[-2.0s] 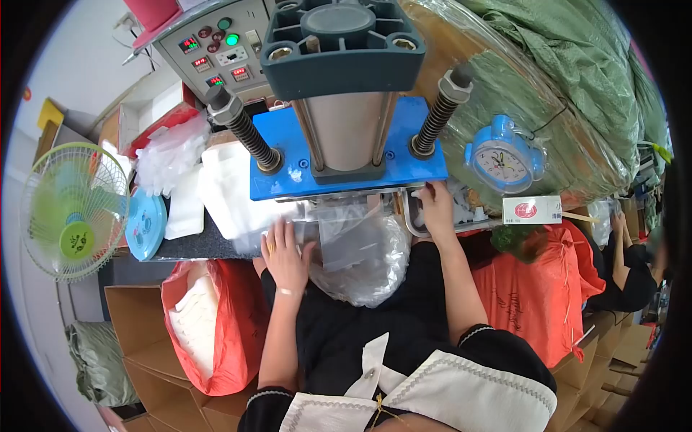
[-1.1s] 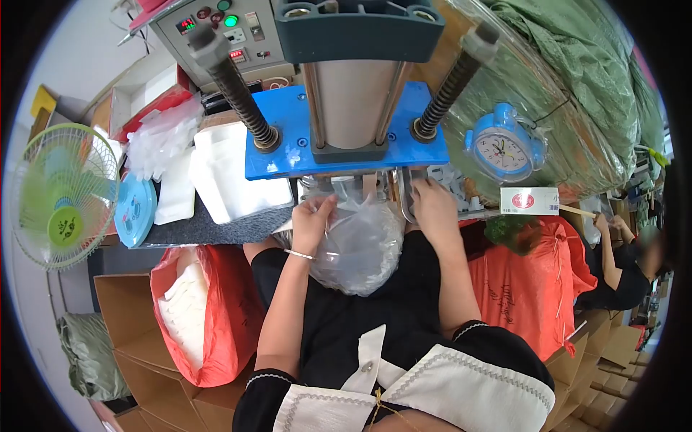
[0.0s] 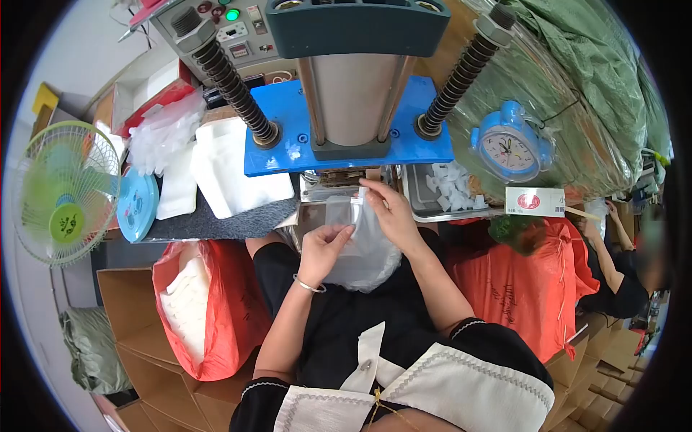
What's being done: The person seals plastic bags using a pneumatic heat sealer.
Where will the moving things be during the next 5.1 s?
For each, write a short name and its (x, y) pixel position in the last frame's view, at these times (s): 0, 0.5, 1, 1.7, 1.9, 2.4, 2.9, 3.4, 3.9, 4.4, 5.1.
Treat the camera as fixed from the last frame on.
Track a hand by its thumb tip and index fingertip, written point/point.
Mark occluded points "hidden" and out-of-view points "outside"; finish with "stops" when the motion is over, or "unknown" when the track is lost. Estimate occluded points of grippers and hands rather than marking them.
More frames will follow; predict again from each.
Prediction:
clear plastic pouch: (354, 228) (342, 206) (342, 206) hidden hidden hidden hidden hidden hidden hidden hidden
clear plastic pouch: hidden hidden hidden hidden (264, 209) (352, 225) (353, 228) (354, 228) (348, 218) hidden hidden
clear plastic pouch: hidden hidden hidden hidden hidden hidden hidden hidden (270, 212) (346, 243) (347, 219)
small white plastic spout: hidden hidden hidden hidden hidden (347, 192) (360, 200) (346, 177) hidden hidden hidden
small white plastic spout: hidden hidden hidden hidden hidden hidden hidden hidden (415, 178) (355, 203) hidden
left hand: (348, 228)/(349, 232) (291, 187)/(256, 171) (332, 238)/(324, 237) (307, 194)/(284, 189) (306, 226)/(284, 204) (337, 234)/(334, 236) (348, 228)/(348, 230) (335, 201)/(337, 205) (300, 228)/(288, 213) (348, 233)/(344, 236) (299, 216)/(274, 193)
right hand: (369, 194)/(362, 184) (424, 178)/(424, 167) (375, 195)/(367, 179) (422, 178)/(422, 167) (414, 175)/(422, 167) (361, 197)/(359, 183) (360, 194)/(361, 185) (403, 181)/(407, 176) (408, 180)/(412, 173) (348, 204)/(357, 194) (416, 167)/(415, 157)

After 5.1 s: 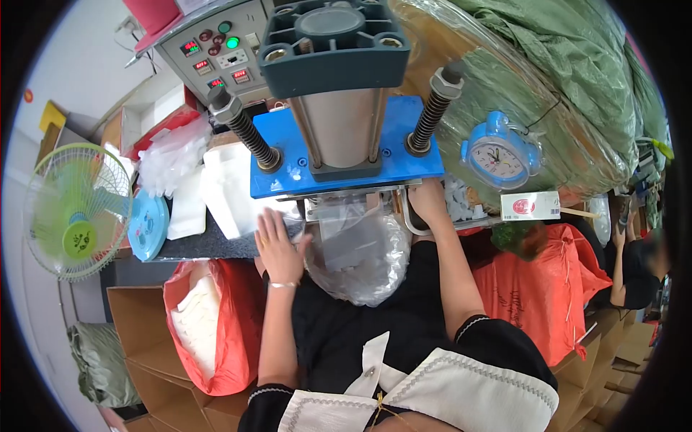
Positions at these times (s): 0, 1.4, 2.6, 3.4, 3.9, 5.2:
clear plastic pouch: (265, 218) (359, 244) hidden hidden hidden hidden
clear plastic pouch: hidden hidden (356, 247) (340, 214) hidden hidden
small white plastic spout: hidden hidden hidden (373, 215) (352, 198) hidden
left hand: (304, 234)/(280, 214) (339, 212)/(341, 216) (338, 217)/(337, 230) (343, 259)/(332, 261) (344, 211)/(345, 223) (351, 242)/(350, 243)
right hand: (414, 182)/(413, 173) (417, 198)/(416, 187) (412, 198)/(417, 190) (383, 211)/(372, 198) (424, 184)/(424, 176) (357, 220)/(355, 210)

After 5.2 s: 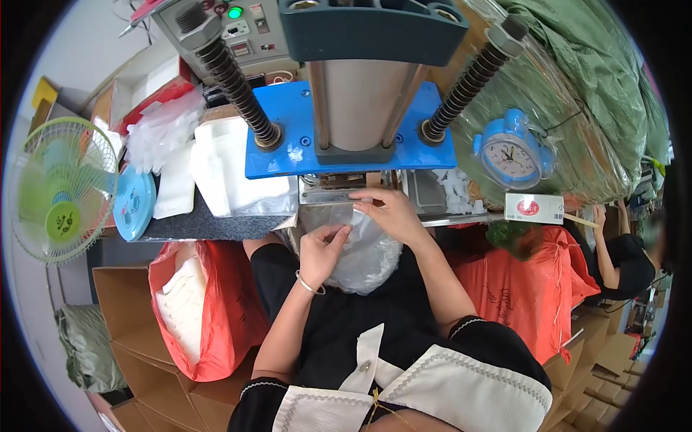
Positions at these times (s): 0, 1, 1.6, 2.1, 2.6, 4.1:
clear plastic pouch: hidden (311, 219) (357, 229) (357, 229) (346, 223) hidden
clear plastic pouch: hidden hidden hidden hidden (260, 219) (345, 223)
small white plastic spout: hidden (404, 191) (362, 198) hidden hidden hidden
left hand: (348, 229)/(346, 229) (308, 233)/(299, 236) (349, 230)/(343, 232) (343, 192)/(342, 205) (287, 230)/(279, 222) (279, 217)/(276, 215)
right hand: (356, 207)/(354, 196) (402, 197)/(410, 186) (365, 196)/(366, 184) (421, 171)/(419, 162) (427, 178)/(424, 172) (421, 178)/(428, 168)

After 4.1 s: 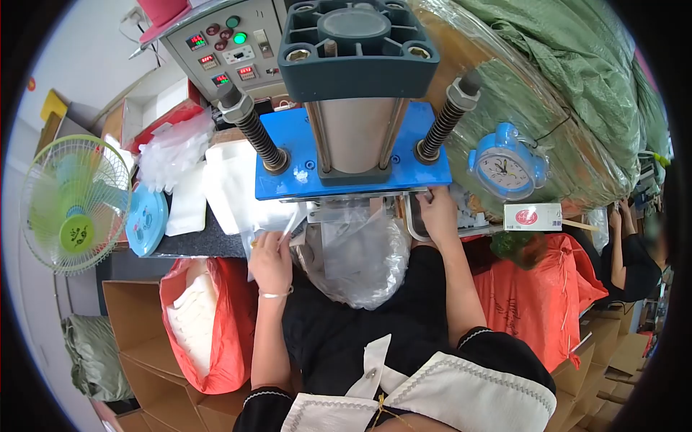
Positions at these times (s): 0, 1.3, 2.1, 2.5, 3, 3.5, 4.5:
clear plastic pouch: (274, 227) (352, 242) hidden hidden hidden hidden hidden
clear plastic pouch: hidden (277, 241) (361, 244) (354, 240) (354, 240) hidden hidden
clear plastic pouch: hidden hidden hidden hidden (290, 237) (364, 247) (365, 246)
small white plastic spout: hidden (415, 200) (354, 202) (354, 202) (354, 202) hidden hidden
left hand: (287, 235)/(285, 233) (299, 252)/(289, 239) (342, 218)/(343, 223) (306, 239)/(281, 215) (291, 248)/(286, 253) (361, 256)/(354, 260) (300, 219)/(269, 198)
right hand: (423, 195)/(429, 184) (420, 199)/(423, 194) (430, 195)/(434, 196) (441, 204)/(444, 191) (424, 227)/(426, 220) (383, 221)/(379, 216) (416, 209)/(415, 201)

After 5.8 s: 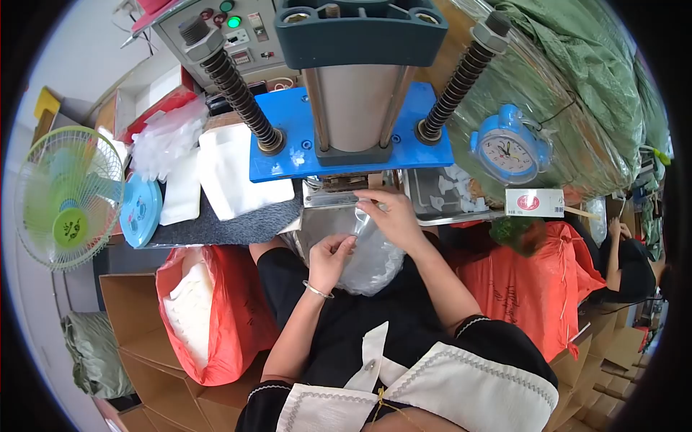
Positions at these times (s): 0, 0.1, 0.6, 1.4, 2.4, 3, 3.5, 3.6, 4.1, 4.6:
clear plastic pouch: hidden hidden hidden (352, 240) (346, 224) hidden hidden hidden hidden hidden
clear plastic pouch: hidden hidden hidden hidden (266, 219) (356, 241) stops
left hand: (352, 237)/(353, 238) (350, 234)/(352, 237) (320, 204)/(298, 200) (347, 239)/(344, 240) (284, 223)/(283, 220) (352, 232)/(352, 234) (351, 232)/(352, 234) (352, 232)/(353, 232) (347, 237)/(347, 242) (347, 235)/(349, 236)
right hand: (360, 204)/(359, 194) (358, 202)/(357, 191) (429, 186)/(423, 176) (356, 209)/(348, 198) (414, 180)/(415, 167) (360, 206)/(349, 194) (369, 201)/(359, 191) (369, 203)/(360, 193) (371, 198)/(364, 190) (361, 207)/(355, 200)

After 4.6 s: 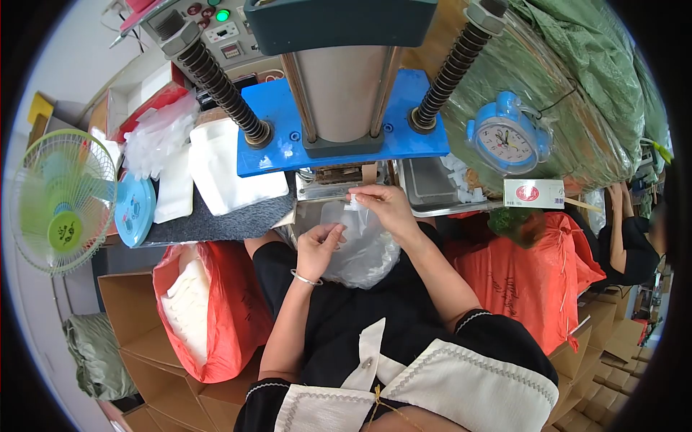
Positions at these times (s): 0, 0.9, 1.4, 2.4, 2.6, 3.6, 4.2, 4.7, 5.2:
clear plastic pouch: (353, 233) (348, 217) (337, 219) hidden hidden hidden hidden hidden hidden
clear plastic pouch: hidden hidden (261, 207) (364, 228) (357, 229) (340, 216) hidden hidden hidden
clear plastic pouch: hidden hidden hidden hidden hidden (320, 220) (351, 221) (340, 219) hidden
clear plastic pouch: hidden hidden hidden hidden hidden hidden hidden (265, 226) (353, 233)
small white plastic spout: hidden hidden hidden hidden hidden (378, 194) (345, 176) hidden hidden
small white plastic spout: hidden hidden hidden hidden hidden hidden hidden (427, 169) (356, 203)
left hand: (341, 227)/(344, 228) (333, 193)/(328, 201) (283, 216)/(283, 208) (354, 231)/(347, 234) (354, 228)/(351, 229) (310, 239)/(305, 240) (336, 192)/(337, 203) (282, 232)/(273, 224) (349, 234)/(346, 237)
right hand: (355, 199)/(349, 192) (446, 171)/(451, 158) (417, 169)/(418, 157) (378, 195)/(379, 193) (361, 197)/(360, 192) (388, 194)/(383, 179) (415, 175)/(415, 160) (427, 176)/(432, 168) (356, 199)/(359, 194)

